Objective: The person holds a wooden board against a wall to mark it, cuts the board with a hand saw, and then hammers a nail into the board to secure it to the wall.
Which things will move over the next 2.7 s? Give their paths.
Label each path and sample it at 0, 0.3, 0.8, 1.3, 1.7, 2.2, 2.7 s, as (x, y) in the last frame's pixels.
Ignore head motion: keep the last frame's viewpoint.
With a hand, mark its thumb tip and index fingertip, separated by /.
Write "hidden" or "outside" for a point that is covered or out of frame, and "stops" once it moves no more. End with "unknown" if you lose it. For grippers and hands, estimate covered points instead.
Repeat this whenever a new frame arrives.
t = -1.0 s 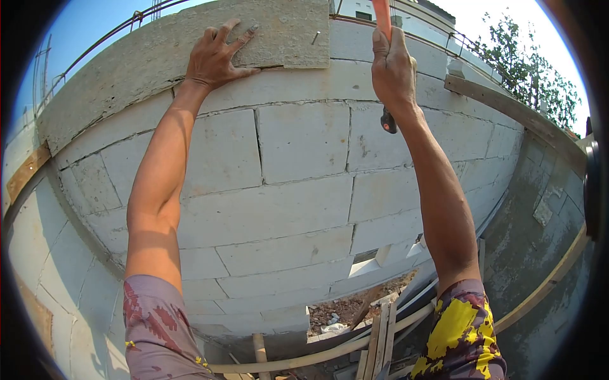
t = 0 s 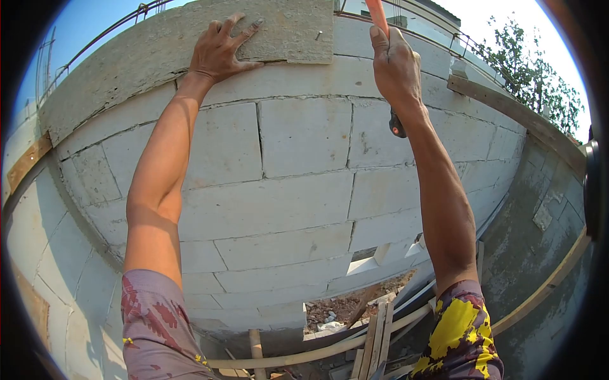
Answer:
claw hammer with orange and black handle: (383, 32) (360, 54) (386, 37) (413, 28) (412, 31) (356, 59) (378, 41)
right hand: (365, 37)/(373, 53) (357, 51)/(369, 65) (370, 42)/(378, 59) (385, 27)/(381, 46) (379, 31)/(378, 47) (355, 55)/(366, 68) (366, 42)/(371, 57)

